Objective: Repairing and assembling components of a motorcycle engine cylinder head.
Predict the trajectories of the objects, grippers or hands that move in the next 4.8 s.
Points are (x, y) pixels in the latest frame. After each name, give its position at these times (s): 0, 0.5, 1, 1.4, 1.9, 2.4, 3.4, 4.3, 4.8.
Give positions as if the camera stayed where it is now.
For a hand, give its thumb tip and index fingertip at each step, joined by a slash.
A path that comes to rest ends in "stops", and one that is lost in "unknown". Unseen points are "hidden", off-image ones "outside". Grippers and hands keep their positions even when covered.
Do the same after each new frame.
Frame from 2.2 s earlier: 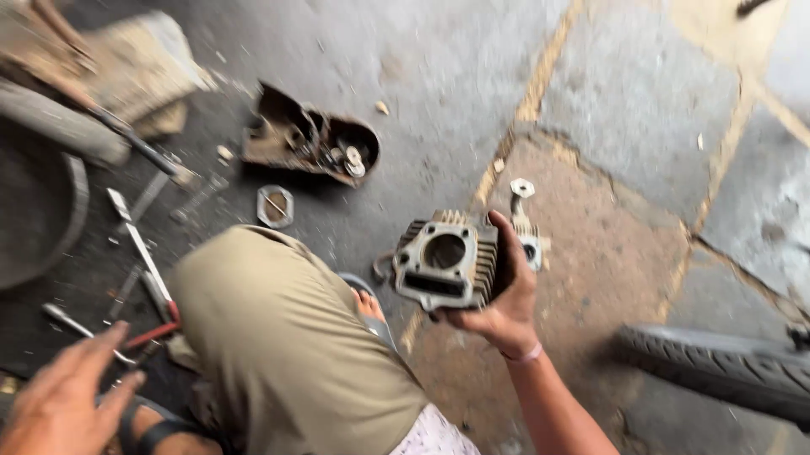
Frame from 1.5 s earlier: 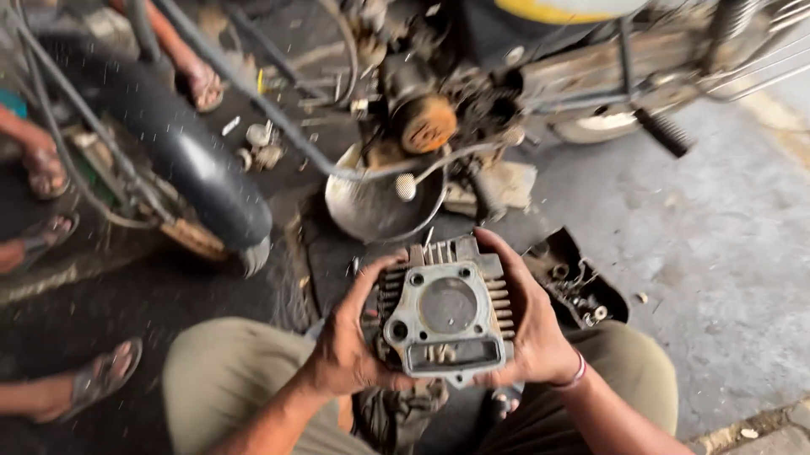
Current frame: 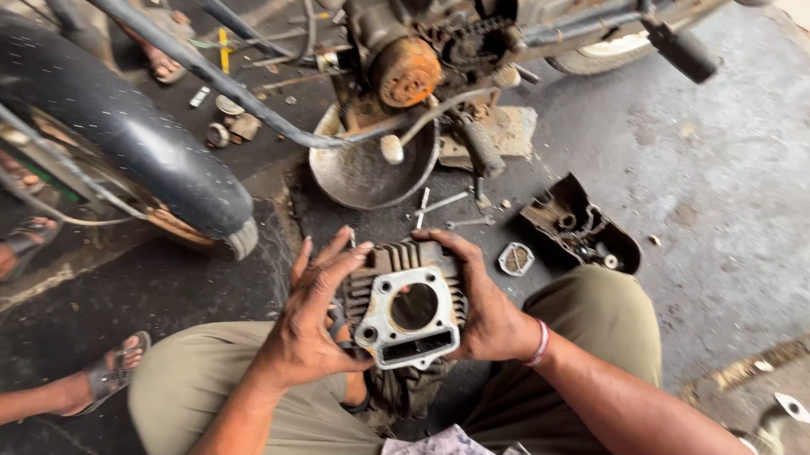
finned engine cylinder block: (405, 303) (405, 298) (403, 295) (404, 300) (406, 298) (401, 295) (403, 296) (395, 298) (379, 295)
silver metal head gasket: (408, 318) (410, 311) (406, 306) (406, 316) (404, 318) (402, 304) (438, 281) (624, 229) (603, 240)
left hand: (388, 363)/(360, 258) (389, 366)/(363, 252) (387, 360)/(361, 249) (387, 352)/(361, 261) (388, 352)/(366, 262) (393, 358)/(364, 252) (412, 346)/(384, 260) (395, 338)/(379, 262) (389, 336)/(383, 258)
right hand: (420, 364)/(435, 231) (426, 363)/(433, 229) (424, 355)/(432, 226) (418, 351)/(440, 237) (417, 343)/(445, 241) (423, 354)/(422, 224) (450, 345)/(443, 292) (689, 250)/(683, 240) (604, 244)/(623, 235)

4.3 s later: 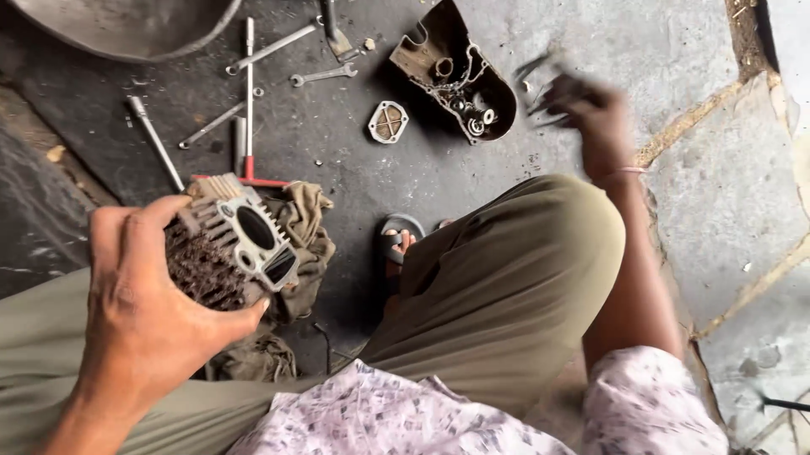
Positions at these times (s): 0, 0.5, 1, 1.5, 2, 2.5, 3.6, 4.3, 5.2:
finned engine cylinder block: (232, 246) (204, 247) (248, 259) (301, 273) (307, 269) (306, 277) (321, 276) (287, 260) (280, 244)
silver metal head gasket: (542, 86) (481, 100) (530, 122) stops
small round cam cover with cross ribs: (387, 123) (387, 123) (387, 123) (387, 123) (387, 123) (387, 123) (387, 123) (387, 123) (430, 108)
right hand: (564, 96)/(559, 85) (474, 100)/(490, 86) (533, 53)/(542, 29) (359, 266)/(350, 242) (342, 256)/(335, 235) (338, 257)/(333, 236) (395, 227)/(394, 220) (511, 88)/(517, 90) (426, 153)/(422, 115)

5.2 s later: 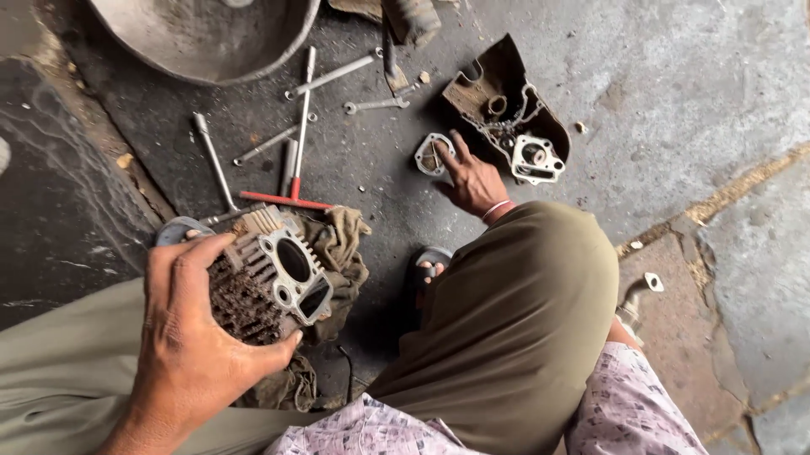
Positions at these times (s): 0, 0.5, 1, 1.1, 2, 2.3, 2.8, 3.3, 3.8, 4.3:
finned engine cylinder block: (268, 278) (225, 279) (186, 229) (168, 222) (9, 201) (64, 180) (68, 189) (80, 187) (98, 175) (15, 181)
small round cam cover with cross ribs: (434, 154) (489, 149) (557, 204) stops
left hand: (290, 329)/(223, 234) (206, 303)/(166, 243) (65, 258)/(168, 224) (41, 259)/(160, 215) outside/(46, 211) (0, 287)/(66, 206) (4, 289)/(56, 204) (17, 275)/(78, 206) (34, 259)/(104, 197) outside/(95, 204)
right hand: (439, 181)/(438, 142) (488, 165)/(489, 132) (608, 99)/(628, 87) (668, 80)/(671, 68) (131, 305)/(139, 273) (141, 292)/(144, 276) (166, 268)/(157, 257) (168, 263)/(166, 257) (186, 255)/(186, 258) (189, 318)/(168, 325)

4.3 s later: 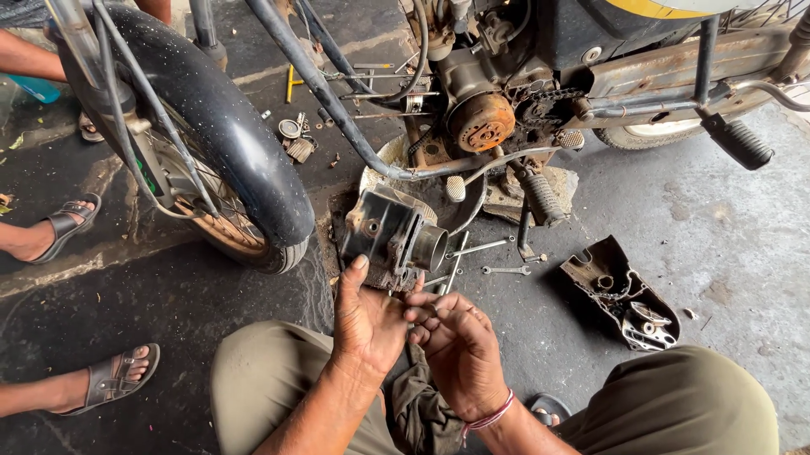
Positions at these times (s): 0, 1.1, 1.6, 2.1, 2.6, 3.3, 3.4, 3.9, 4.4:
finned engine cylinder block: (390, 238) (411, 248) (416, 242) (430, 261) (426, 251) (419, 264) (421, 262) (429, 264) (429, 268)
left hand: (358, 259)/(400, 257) (376, 275)/(392, 246) (384, 270)/(400, 244) (410, 281)/(416, 252) (398, 276)/(408, 265) (396, 284)/(405, 277) (398, 283)/(406, 277) (401, 283)/(407, 280) (399, 281)/(409, 272)
right hand: (445, 306)/(435, 306) (448, 285)/(421, 286) (436, 294)/(423, 291) (597, 337)/(590, 335) (594, 250)/(590, 251) (434, 305)/(438, 286) (431, 303)/(435, 288) (435, 308)/(438, 299) (439, 313)/(441, 307)

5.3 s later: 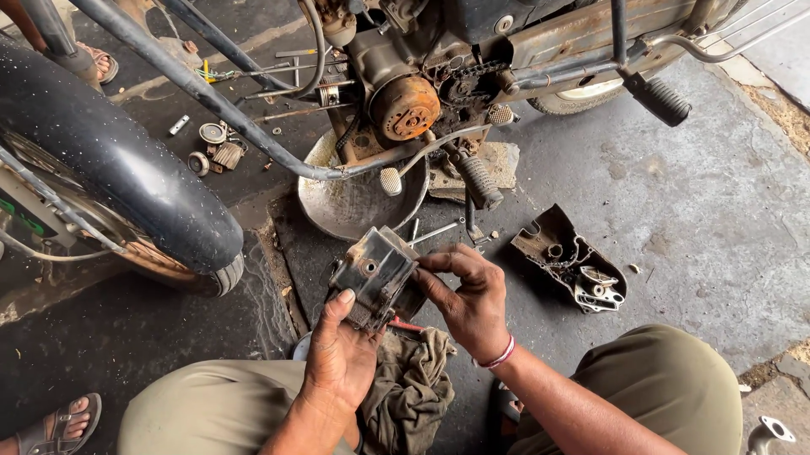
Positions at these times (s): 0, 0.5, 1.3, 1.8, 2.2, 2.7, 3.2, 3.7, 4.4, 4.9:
finned engine cylinder block: (377, 278) (374, 277) (379, 279) (383, 279) (381, 283) (357, 267) (355, 264) (355, 268) (349, 268) (350, 273)
thin dark base gasket: (402, 291) (399, 292) hidden hidden hidden hidden hidden hidden (372, 286) (375, 290)
left hand: (346, 297)/(358, 281) (336, 294)/(353, 282) (345, 294)/(361, 280) (350, 294)/(366, 284) (354, 295)/(366, 285) (319, 284)/(347, 271) (313, 282)/(346, 267) (314, 285)/(345, 270) (301, 292)/(330, 262) (306, 293)/(330, 265)
right hand: (415, 276)/(420, 266) (419, 279)/(419, 273) (408, 303)/(396, 287) (418, 315)/(395, 310) (412, 328)/(387, 323) (429, 288)/(431, 268) (378, 306)/(385, 305) (379, 306)/(385, 304) (417, 286)/(397, 259) (403, 290)/(404, 267)

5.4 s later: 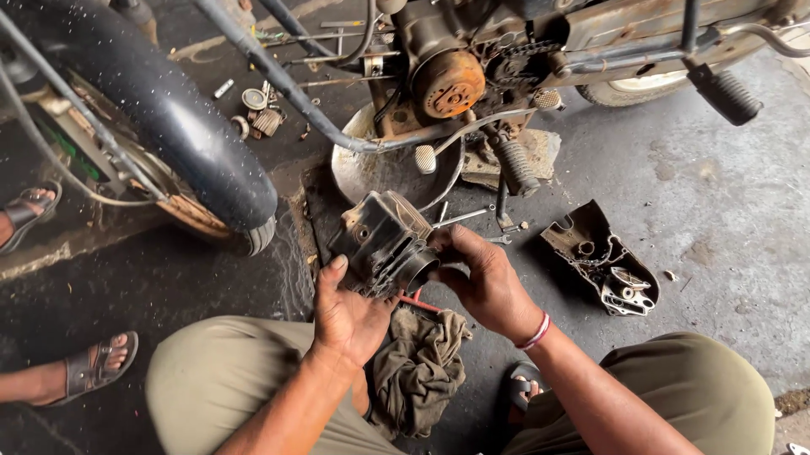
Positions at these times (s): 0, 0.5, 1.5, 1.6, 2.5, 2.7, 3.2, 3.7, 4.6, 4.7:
finned engine cylinder block: (385, 245) (389, 247) (400, 256) (401, 256) (427, 262) (407, 260) (409, 264) (399, 253) (375, 241) (360, 239)
thin dark base gasket: (405, 264) (408, 264) hidden hidden hidden hidden hidden (425, 265) (445, 268) (453, 255)
left hand: (339, 261)/(369, 240) (345, 264)/(373, 247) (369, 267)/(388, 258) (371, 266)/(389, 259) (391, 262)/(404, 259) (386, 264)/(396, 264) (388, 267)/(396, 262) (367, 262)/(383, 251) (338, 253)/(362, 240) (324, 251)/(352, 238)
right hand: (429, 274)/(434, 252) (429, 291)/(431, 250) (411, 327)/(401, 282) (400, 317)/(400, 280) (420, 304)/(415, 278) (431, 294)/(413, 278) (418, 309)/(405, 296) (437, 283)/(452, 230) (434, 295)/(459, 237) (443, 293)/(470, 230)

